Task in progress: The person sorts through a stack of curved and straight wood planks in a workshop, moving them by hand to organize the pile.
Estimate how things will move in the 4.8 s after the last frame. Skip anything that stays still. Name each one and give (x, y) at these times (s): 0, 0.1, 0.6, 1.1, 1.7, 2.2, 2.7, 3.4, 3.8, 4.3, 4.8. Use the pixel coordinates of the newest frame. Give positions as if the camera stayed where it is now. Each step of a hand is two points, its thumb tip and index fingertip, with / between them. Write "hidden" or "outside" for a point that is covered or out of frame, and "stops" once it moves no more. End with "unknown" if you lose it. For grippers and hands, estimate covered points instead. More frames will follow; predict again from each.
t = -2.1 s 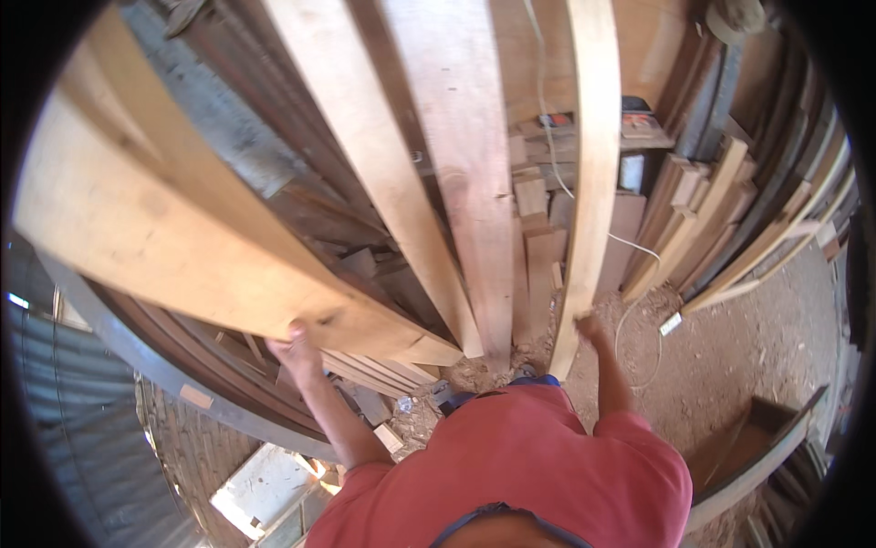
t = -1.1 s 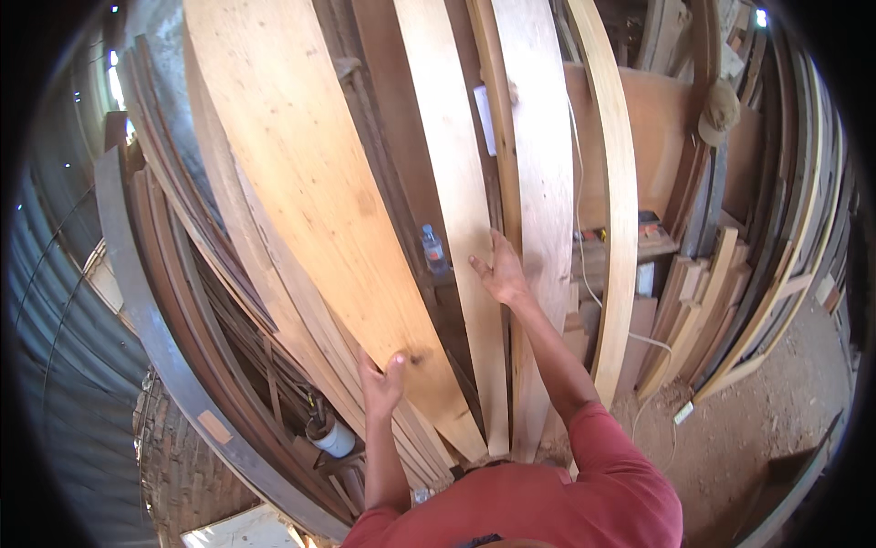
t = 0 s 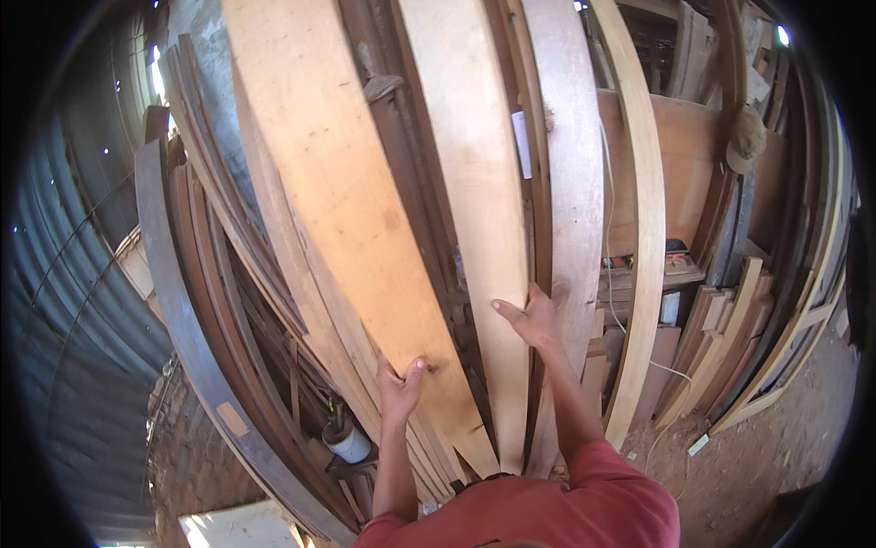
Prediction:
wide orange-yellow knotty plank: (356, 219) (370, 241) (419, 275) (462, 235) (470, 198) (478, 253) stops
wide pale plank with knotted edge: (487, 212) (503, 232) (531, 276) (572, 220) (573, 184) (590, 197) (534, 251) (388, 269) (338, 286) (308, 272) (321, 258)
wide pinkish-brown plank: (576, 219) (576, 219) (576, 219) (576, 219) (576, 219) (576, 219) (576, 219) (576, 219) (574, 263) (568, 258) (544, 250)
left hand: (419, 358)/(402, 343) (421, 357)/(404, 341) (442, 341)/(428, 332) (473, 305)/(450, 302) (476, 283)/(454, 273) (511, 398)/(515, 380) (474, 383)/(494, 379) (467, 422)/(445, 378) (427, 418)/(417, 390) (418, 418)/(409, 396) (426, 409)/(413, 382)
right hand: (498, 303)/(518, 293) (510, 321)/(521, 301) (539, 315)/(542, 289) (559, 346)/(563, 322) (551, 353)/(555, 333) (546, 375)/(552, 353) (502, 402)/(505, 384) (461, 405)/(462, 323) (577, 254)/(591, 243) (551, 302)/(576, 297) (527, 312)/(552, 304)

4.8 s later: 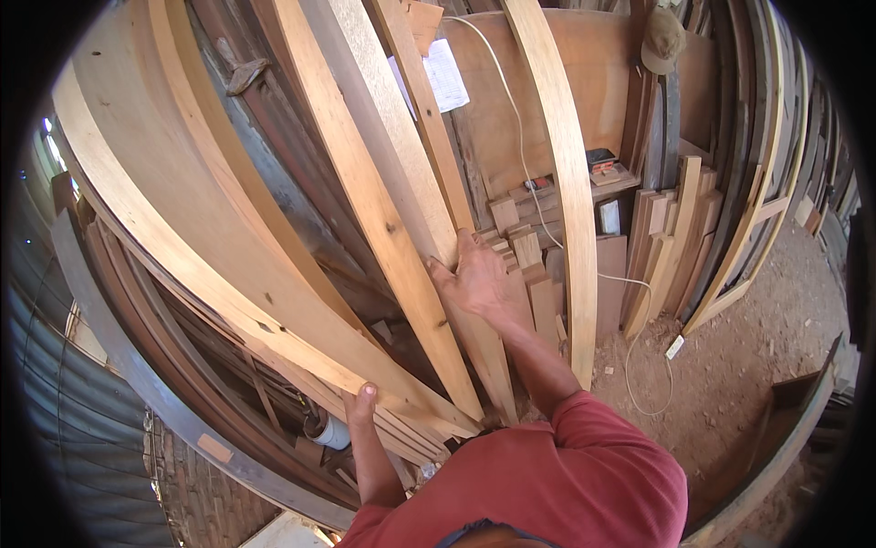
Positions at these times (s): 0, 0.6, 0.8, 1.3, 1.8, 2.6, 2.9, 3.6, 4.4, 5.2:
wide pale plank with knotted edge: (226, 267) (224, 290) (233, 297) (254, 285) (245, 287) (257, 283) (276, 273) (285, 265) (294, 254) (263, 196)
wide pinkish-brown plank: (413, 199) (451, 187) (488, 182) (468, 199) (408, 241) (569, 229) (583, 248) (600, 283) (640, 271) (643, 188)
left hand: (368, 386)/(352, 360) (363, 396)/(348, 371) (372, 396)/(359, 369) (373, 387)/(358, 360) (373, 386)/(361, 361) (366, 379)/(349, 353) (367, 369)/(347, 342) (370, 354)/(350, 318) (378, 358)/(356, 328) (374, 343)/(337, 312)
right hand: (433, 263)/(460, 247) (463, 266)/(488, 251) (520, 268)/(504, 250) (467, 233)/(445, 264) (448, 228)/(444, 250) (566, 214)/(531, 214) (601, 218)/(600, 200) (649, 199)/(635, 190) (677, 235)/(656, 216) (657, 226)/(639, 209)

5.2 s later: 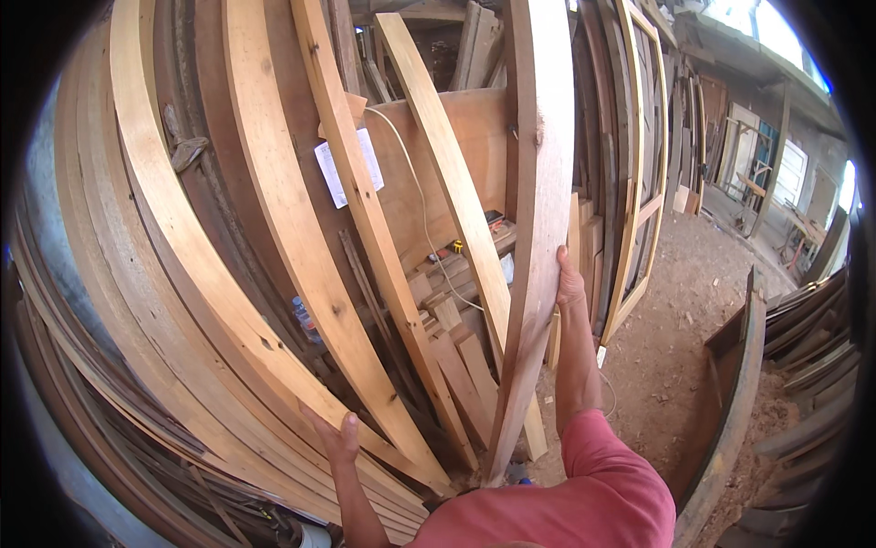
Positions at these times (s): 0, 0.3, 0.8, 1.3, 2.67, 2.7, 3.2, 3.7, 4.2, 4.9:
wide orange-yellow knotty plank: (298, 233) (298, 233) (298, 233) (298, 233) (298, 233) (298, 233) (312, 245) (346, 255) (387, 285) (374, 227)
wide pale plank with knotted edge: (212, 281) (211, 298) (234, 319) (263, 339) outside outside outside outside outside outside
wide pinkish-brown plank: (541, 226) (514, 232) (496, 242) (437, 257) (151, 387) (155, 379) (154, 398) (188, 464) (237, 511) (133, 453)
left hand: (351, 416)/(301, 397) (346, 421)/(297, 411) (355, 420)/(308, 407) (361, 446)/(335, 394) (320, 433)/(349, 423) (319, 435)/(346, 425) (316, 447)/(344, 437) (331, 456)/(351, 446) (334, 477)/(348, 470) (326, 469)/(348, 456)
right hand: (562, 247)/(542, 242) (527, 272)/(523, 272) (492, 274)/(464, 284) (431, 315)/(412, 325) (321, 319)/(338, 270) (315, 316)/(334, 266) (313, 301)/(331, 249) (369, 313)/(356, 279) (404, 331)/(401, 309) (382, 302)/(381, 264)

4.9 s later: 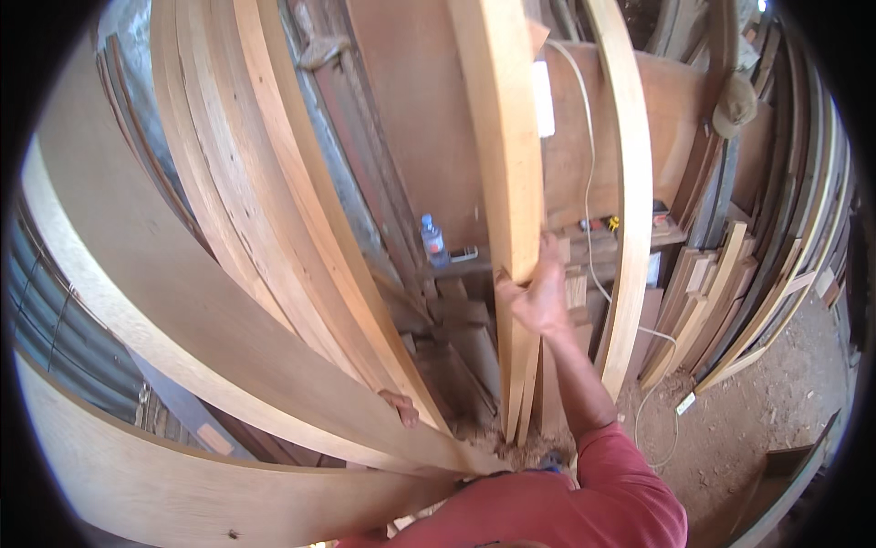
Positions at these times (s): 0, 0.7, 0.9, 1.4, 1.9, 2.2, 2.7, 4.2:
wide orange-yellow knotty plank: (512, 205) (509, 190) (510, 189) (505, 230) (508, 277) stops
wide pale plank with knotted edge: (205, 500) (199, 462) (201, 443) (214, 448) (229, 467) (236, 472) (247, 459) (360, 306)
wide pinkish-brown plank: (192, 336) (225, 292) (233, 270) (244, 309) (255, 337) (269, 346) (363, 297) (630, 307)
narrow tan plank with dark knots: (531, 370) (531, 370) (531, 370) (531, 370) (531, 277) (534, 275) (527, 417) (527, 417)
left hand: (373, 406)/(399, 406) (385, 392)/(413, 384) (391, 387)/(420, 378) (388, 381)/(415, 391) (393, 387)/(422, 382) (398, 383)/(420, 395) (397, 368)/(414, 337) (442, 382)/(408, 327)
right hand: (506, 272)/(520, 229) (503, 217)/(529, 204) (504, 215)/(528, 205) (501, 214)/(526, 206) (507, 248)/(519, 238) (523, 287)/(535, 276) (432, 371)/(402, 278) (600, 427)/(598, 355)

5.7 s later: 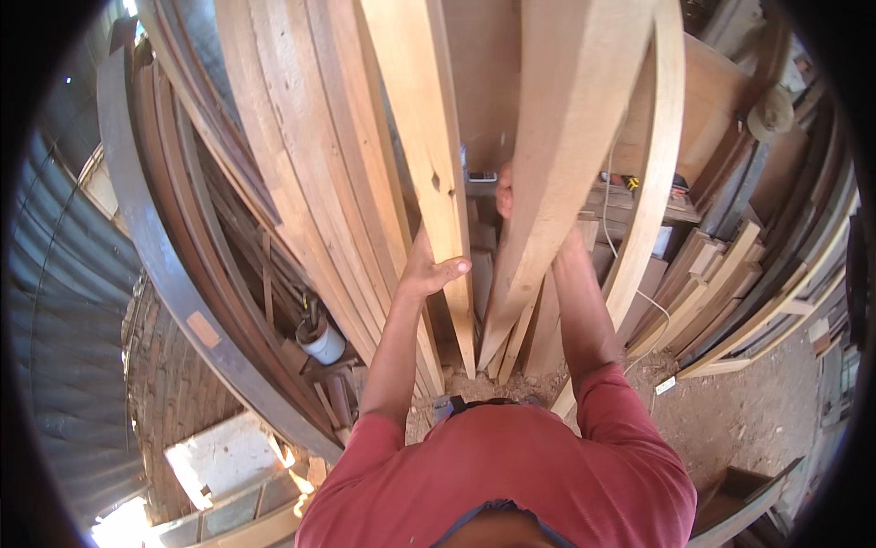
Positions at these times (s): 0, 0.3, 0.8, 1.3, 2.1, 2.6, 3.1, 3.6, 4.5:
wide pale plank with knotted edge: (435, 171) (446, 171) (467, 190) (489, 209) (425, 72) (454, 70) (470, 71) (478, 107) (457, 126)
wide pinkish-brown plank: (561, 158) (560, 179) (541, 216) (536, 217) (460, 79) (483, 75) (495, 76) (496, 118) (490, 147)
left hand: (470, 262)/(445, 207) (478, 272)/(453, 216) (504, 281)/(474, 213) (526, 283)/(497, 201) (460, 179)/(452, 144) (473, 134)/(468, 112) (487, 116)/(474, 96) (492, 149)/(466, 132) (455, 131)/(446, 125)
right hand: (528, 176)/(506, 176) (549, 172)/(509, 186) (523, 284)/(545, 185) (524, 265)/(540, 182) (465, 198)/(498, 156) (472, 201)/(505, 180) (480, 199)/(512, 176) (491, 209)/(508, 185) (540, 305)/(544, 295)

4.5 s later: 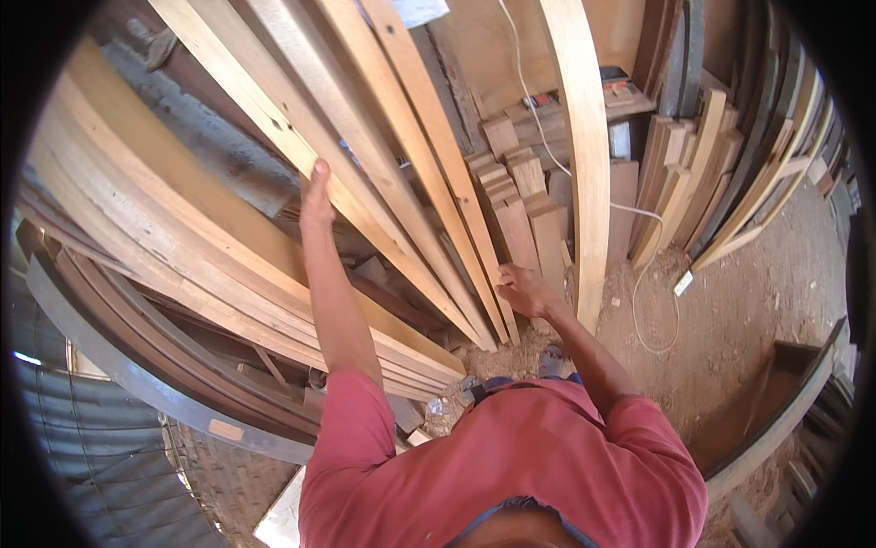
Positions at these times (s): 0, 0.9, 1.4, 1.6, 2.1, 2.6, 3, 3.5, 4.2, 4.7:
wide orange-yellow knotty plank: (418, 158) (418, 158) (418, 158) (418, 158) (418, 158) (418, 158) (418, 158) (418, 158) (435, 186) (392, 162)
wide pale plank with knotted edge: (315, 158) (249, 216) (239, 266) (250, 251) (296, 161) (325, 116) (340, 125) (382, 206) stops
wide pinkish-brown plank: (370, 151) (395, 102) (456, 160) (462, 160) (367, 130) (354, 108) (366, 120) (400, 202) stops
left hand: (317, 164)/(317, 150) (321, 297)/(298, 215) (289, 310)/(269, 222) (303, 299)/(284, 215) (348, 202)/(320, 155) (357, 159)/(341, 138) (386, 145)/(366, 136) (390, 113)/(326, 95) (415, 118)/(352, 85) (419, 164)/(365, 117)
right hand: (500, 286)/(504, 270) (402, 154)/(422, 137) (464, 246)/(473, 198) (475, 252)/(483, 200) (394, 205)/(421, 196) (395, 207)/(412, 163) (406, 195)/(405, 170) (454, 67)/(432, 72) (445, 91)/(422, 108) (449, 161)/(437, 166)

